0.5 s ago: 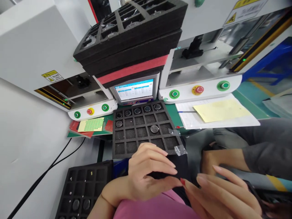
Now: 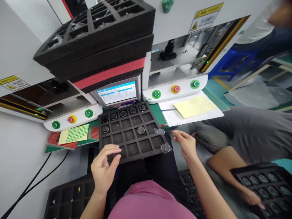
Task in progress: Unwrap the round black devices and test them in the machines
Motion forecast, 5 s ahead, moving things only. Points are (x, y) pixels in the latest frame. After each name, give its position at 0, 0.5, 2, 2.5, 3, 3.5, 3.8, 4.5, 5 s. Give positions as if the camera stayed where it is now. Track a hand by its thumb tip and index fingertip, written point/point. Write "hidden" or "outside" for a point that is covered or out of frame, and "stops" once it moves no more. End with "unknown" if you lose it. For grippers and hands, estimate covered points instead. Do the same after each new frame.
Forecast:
left hand: (119, 153)/(121, 154) (112, 151)/(114, 152) (84, 155)/(87, 156) (99, 147)/(97, 142) unknown
right hand: (173, 128)/(172, 131) (162, 124)/(163, 125) (157, 136)/(158, 139) (90, 147)/(90, 144) (94, 145)/(93, 143) (93, 145)/(92, 142) (93, 145)/(92, 142) (91, 146)/(91, 143) (87, 139)/(89, 136)

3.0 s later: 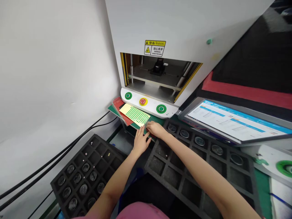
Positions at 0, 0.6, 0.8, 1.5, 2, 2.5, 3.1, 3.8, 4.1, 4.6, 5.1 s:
round black device: (223, 179) (223, 179) (223, 179) (223, 179) (223, 179) (223, 179) (228, 175) outside hidden hidden hidden
right hand: (145, 132)/(145, 129) (145, 131)/(144, 127) (145, 131)/(144, 127) (143, 130)/(143, 126) (156, 127)/(158, 125) outside outside unknown

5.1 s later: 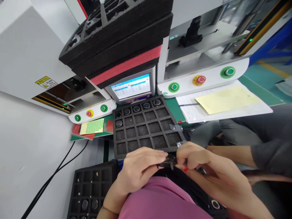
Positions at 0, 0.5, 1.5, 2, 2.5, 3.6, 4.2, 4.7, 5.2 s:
round black device: (167, 162) (166, 160) (136, 134) (143, 140) (146, 142) (135, 135) (129, 121) stops
clear plastic film: (176, 128) (176, 128) (176, 128) (182, 125) (160, 149) (140, 135) hidden hidden hidden
small red sticker: (186, 169) (179, 160) hidden hidden (163, 125) (175, 123) (181, 129) (207, 129) (205, 132)
left hand: (160, 165)/(169, 160) (161, 163)/(168, 159) (135, 136)/(132, 133) (145, 138)/(145, 140) (146, 138)/(153, 143) (133, 133)/(136, 131) (129, 124)/(129, 123) (121, 124)/(119, 122) (113, 118)/(116, 118)
right hand: (181, 160)/(191, 171) (181, 162)/(180, 166) (181, 136)/(187, 136) (180, 124)/(190, 120) (166, 147)/(177, 127) (168, 137)/(183, 128) (179, 139)/(190, 134) (200, 141)/(222, 138) (199, 143)/(218, 140)

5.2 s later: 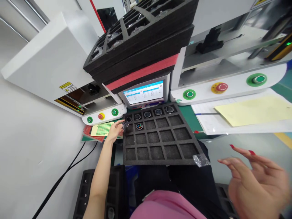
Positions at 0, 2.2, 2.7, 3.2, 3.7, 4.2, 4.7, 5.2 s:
round black device: hidden hidden hidden (92, 182) (127, 161) (168, 137) (172, 158) (158, 148)
clear plastic film: hidden hidden hidden hidden hidden (170, 135) (178, 159) (192, 138)
small red sticker: (232, 147) hidden hidden (211, 150) (242, 167) (213, 157) (182, 146) hidden

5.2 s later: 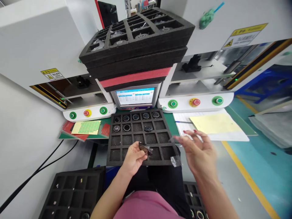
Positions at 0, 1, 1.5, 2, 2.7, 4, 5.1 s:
round black device: (145, 149) (132, 132) (132, 133) (130, 129) stops
round black device: (148, 128) (148, 128) hidden hidden (148, 129) (171, 154) (170, 160)
clear plastic film: (175, 141) (168, 131) stops
small red sticker: hidden hidden hidden hidden hidden (174, 138) (177, 169)
left hand: (146, 153)/(141, 148) (132, 132)/(129, 130) (133, 133)/(135, 131) (142, 138)/(145, 136) (149, 131)/(147, 126) (165, 160)/(165, 145) (173, 175)/(172, 152)
right hand: (181, 136)/(191, 134) (148, 131)/(148, 123) (140, 127)/(142, 122) (141, 125)/(143, 121) (160, 114)/(162, 110) (174, 152)/(189, 141) (179, 165)/(188, 159)

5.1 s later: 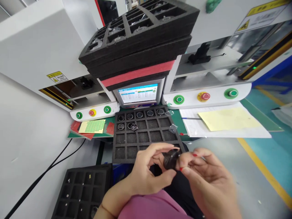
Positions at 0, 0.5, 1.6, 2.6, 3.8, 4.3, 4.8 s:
round black device: (171, 159) (170, 163) (170, 166) (177, 166) (179, 170) (183, 183) (182, 169)
small red sticker: (181, 168) (181, 172) hidden (175, 162) (179, 172) (180, 183) hidden
left hand: (177, 175)/(175, 151) (182, 190)/(176, 150) (183, 198)/(176, 154) (182, 176)/(173, 183) (179, 176)/(180, 174) (178, 181)/(171, 186) (177, 172)/(179, 172)
right hand: (182, 164)/(193, 158) (177, 166)/(182, 149) (173, 171)/(181, 155) (177, 162)/(186, 153) (183, 174)/(195, 165) (179, 181)/(206, 204) (177, 165)/(197, 172)

